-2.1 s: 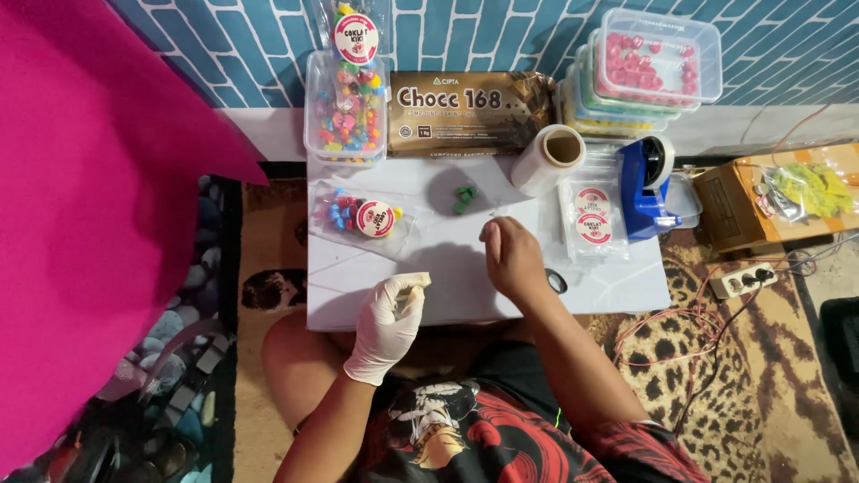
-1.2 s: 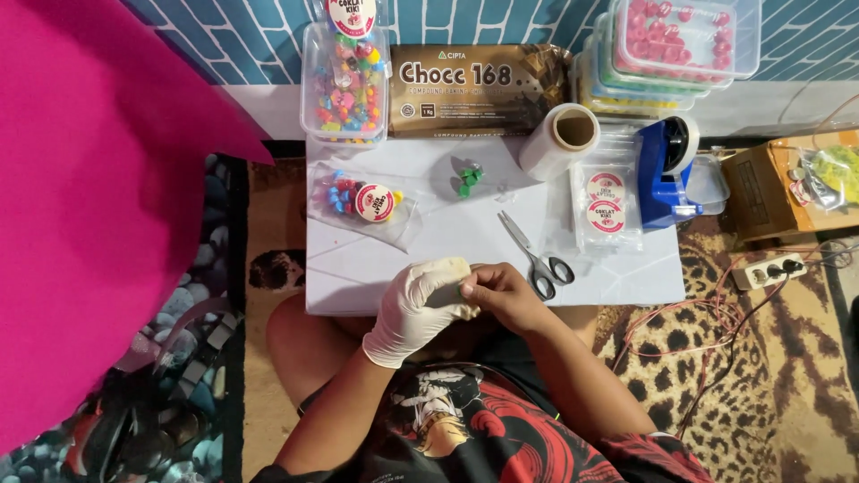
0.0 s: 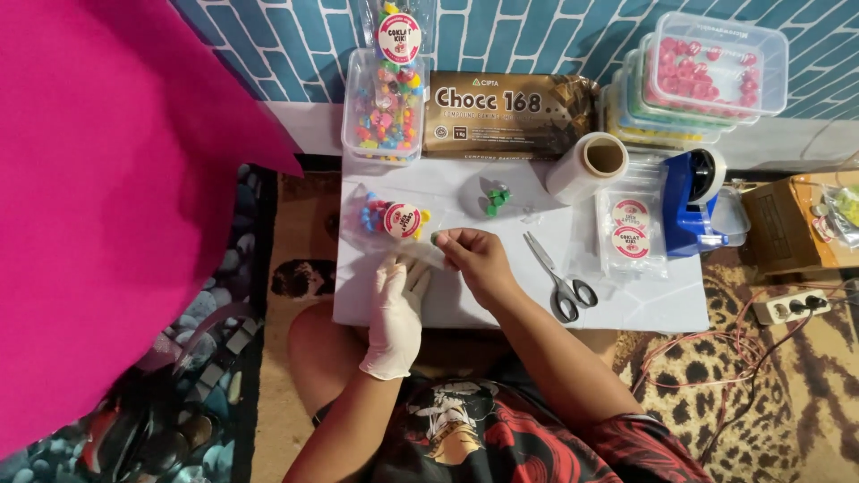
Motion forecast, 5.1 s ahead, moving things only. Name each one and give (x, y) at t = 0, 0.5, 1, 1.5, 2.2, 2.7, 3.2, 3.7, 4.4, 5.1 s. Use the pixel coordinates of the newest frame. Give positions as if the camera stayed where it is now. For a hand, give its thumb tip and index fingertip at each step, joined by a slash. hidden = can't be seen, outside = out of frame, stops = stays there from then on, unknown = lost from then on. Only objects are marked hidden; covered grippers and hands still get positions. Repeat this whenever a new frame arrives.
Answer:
clear labeled bag of colorful candies: (396, 223) (382, 245) (407, 254) (410, 251) (403, 244) (400, 226) stops
small green candy: (438, 239) (468, 266) (437, 289) (428, 278) (417, 266) (423, 244) stops
small green candy: hidden hidden hidden hidden hidden hidden (501, 196) (510, 251) (505, 299) (498, 295)
left hand: (405, 264)/(397, 241) (361, 240)/(386, 210) (415, 233)/(421, 218) (400, 244)/(419, 220) (384, 224)/(422, 217) (427, 277)/(442, 269) (441, 289)/(457, 271) (473, 285)/(485, 272) (508, 299)/(488, 243) (501, 298)/(478, 249)
right hand: (436, 236)/(436, 247) (471, 268)/(467, 265) (432, 289)/(431, 275) (444, 281)/(447, 271) (452, 278)/(430, 259) (468, 246)/(462, 240) (502, 203)/(501, 195) (512, 259)/(521, 259) (526, 300)/(522, 280) (506, 301)/(512, 302)

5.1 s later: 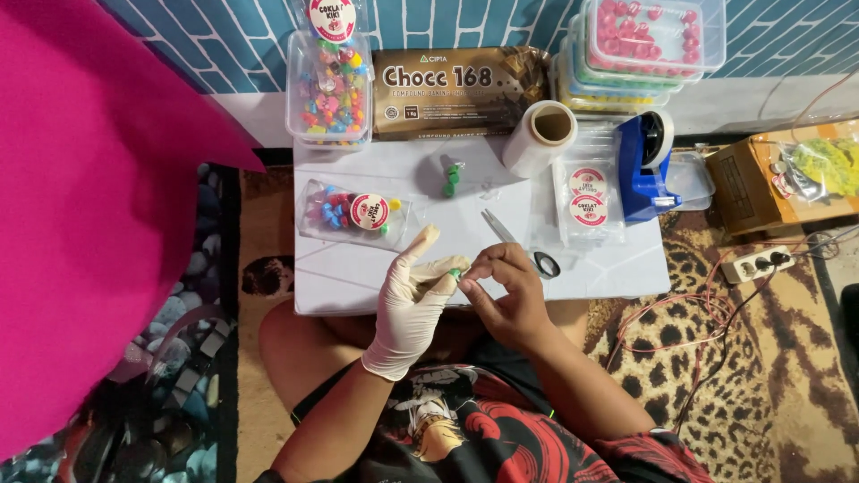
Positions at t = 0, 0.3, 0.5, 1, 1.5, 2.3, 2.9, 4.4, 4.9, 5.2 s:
small green candy: (455, 274) (460, 277) (462, 280) (468, 282) (460, 287) (467, 282) (474, 294) (478, 260) stops
left hand: (459, 277)/(432, 229) (463, 278)/(441, 237) (465, 282)/(446, 244) (430, 276)/(431, 248) (465, 293)/(459, 286) (464, 282)/(463, 287) (483, 299)/(474, 299) (486, 258)/(484, 257) stops
right hand: (463, 280)/(469, 280) (458, 285)/(469, 284) (457, 287)/(464, 296) (470, 287)/(473, 294) (456, 302)/(467, 301) (468, 287)/(473, 292) (471, 297)/(486, 294) (680, 203)/(674, 206) (674, 210)/(689, 209) (665, 213)/(676, 219)

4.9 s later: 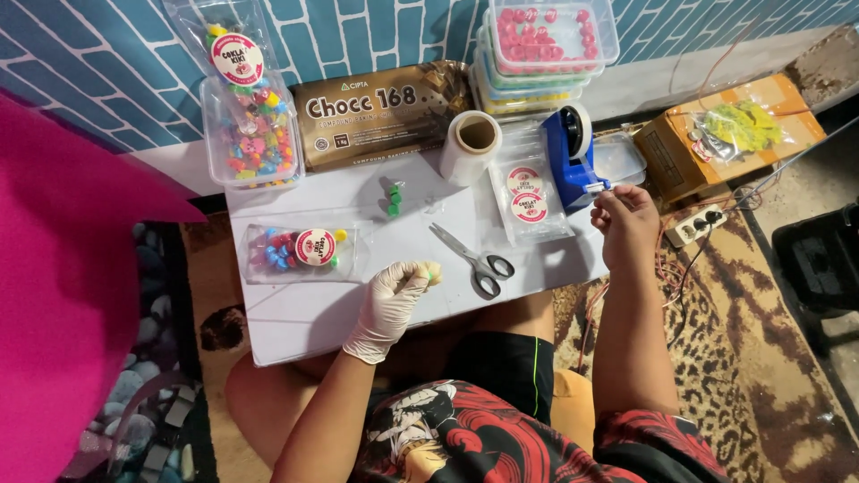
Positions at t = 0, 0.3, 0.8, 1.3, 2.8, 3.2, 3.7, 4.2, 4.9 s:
small green candy: (429, 275) (430, 275) (427, 264) (441, 285) (449, 292) (452, 295) (444, 295) (431, 313) hidden
left hand: (437, 270)/(437, 269) (438, 270)/(437, 269) (428, 259)/(426, 259) (443, 281)/(440, 282) (450, 292)/(446, 288) (451, 297)/(447, 292) (448, 292)/(451, 294) (421, 306)/(432, 309) (421, 284)/(418, 270)
right hand: (604, 192)/(617, 188) (598, 196)/(609, 199) (582, 234)/(605, 241) (451, 299)/(469, 292) (448, 300)/(468, 288) (449, 301)/(477, 297) (441, 300)/(466, 292) (427, 321)/(425, 300) (406, 292)/(417, 300)

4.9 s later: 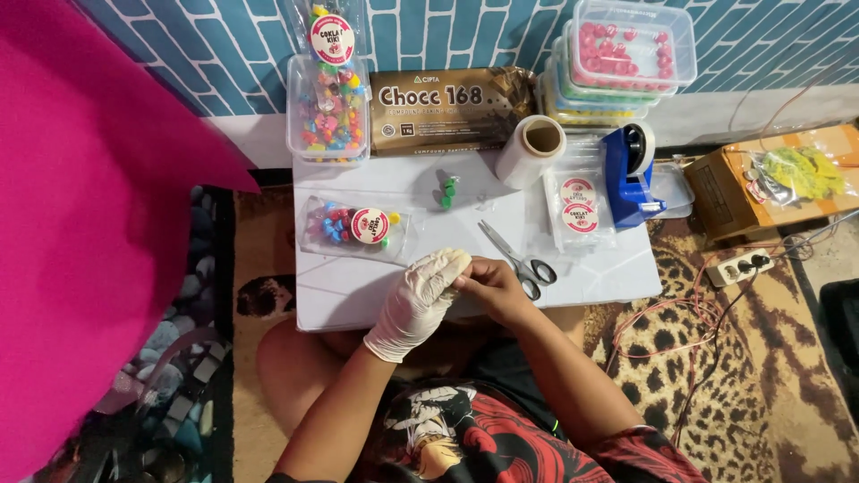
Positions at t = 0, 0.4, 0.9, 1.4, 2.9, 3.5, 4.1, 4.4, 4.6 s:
small green candy: hidden hidden hidden hidden (457, 241) (442, 274) stops
left hand: (470, 274)/(470, 259) (472, 278)/(463, 268) (462, 276)/(458, 268) (446, 276)/(429, 273) (428, 275)/(428, 270) (443, 272)/(442, 262) (449, 272)/(447, 265) stops
right hand: (449, 282)/(458, 291) (450, 286)/(457, 291) (447, 284)/(453, 290) (449, 248)/(449, 256) (458, 245)/(460, 232) (447, 282)/(449, 261) (445, 282)/(448, 274) (445, 283)/(455, 271) (443, 282)/(454, 268)

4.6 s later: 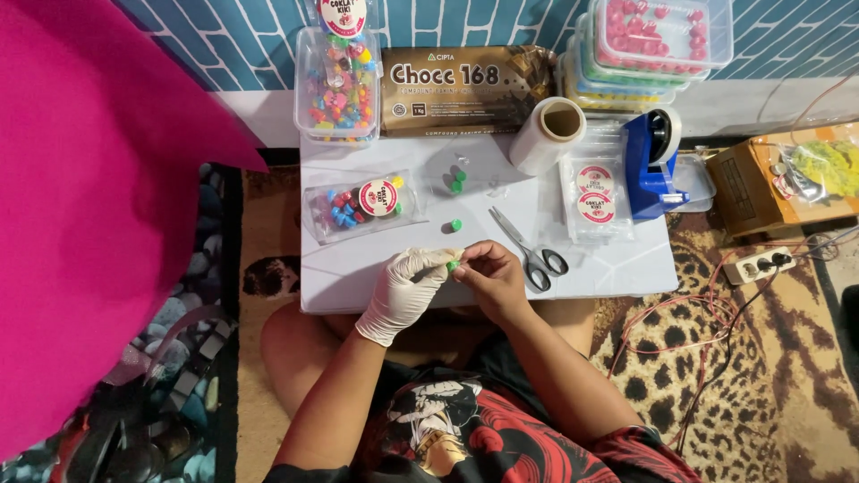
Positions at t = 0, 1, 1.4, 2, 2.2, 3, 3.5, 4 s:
left hand: (454, 262)/(458, 256) (455, 269)/(455, 269) stops
right hand: (452, 270)/(464, 256) (454, 282)/(477, 263) (452, 271)/(473, 255) (451, 272)/(470, 264) (455, 276)/(472, 269) (683, 188)/(683, 189) (692, 191)/(687, 196) (686, 208)/(696, 203)

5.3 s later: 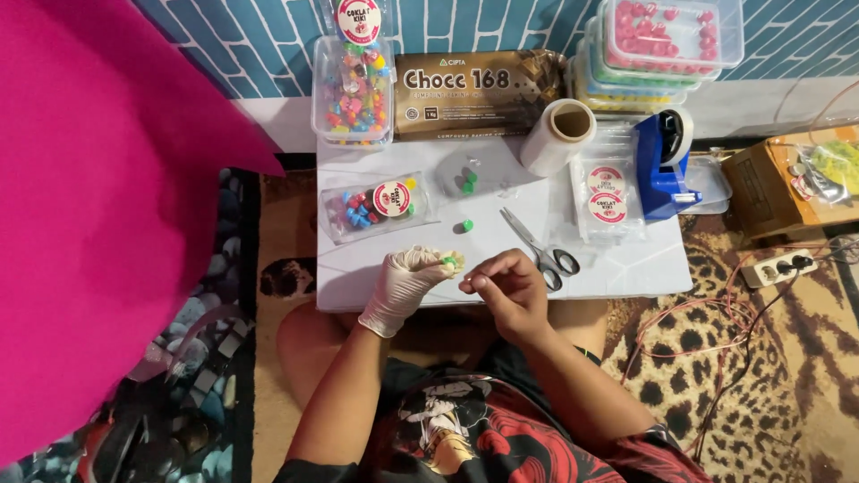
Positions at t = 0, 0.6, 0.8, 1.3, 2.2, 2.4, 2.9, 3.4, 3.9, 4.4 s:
small green candy: (450, 262) (455, 265) (455, 265) (461, 264) (459, 270) (453, 268) (484, 260) hidden hidden hidden
left hand: (466, 270)/(458, 265) (458, 254)/(464, 266) (453, 255)/(464, 268) (468, 265)/(465, 262) (464, 268)/(460, 271) (456, 262)/(453, 276) (466, 258)/(460, 282) (475, 276)/(479, 253) (482, 285)/(484, 253) (467, 275)/(476, 267)
right hand: (475, 279)/(489, 276) (467, 272)/(480, 269) (468, 270)/(481, 267) (462, 269)/(480, 265) (456, 277)/(470, 266) (456, 275)/(461, 263) (484, 265)/(477, 266) (469, 268)/(463, 273) (470, 271)/(459, 272) (462, 274)/(480, 283)

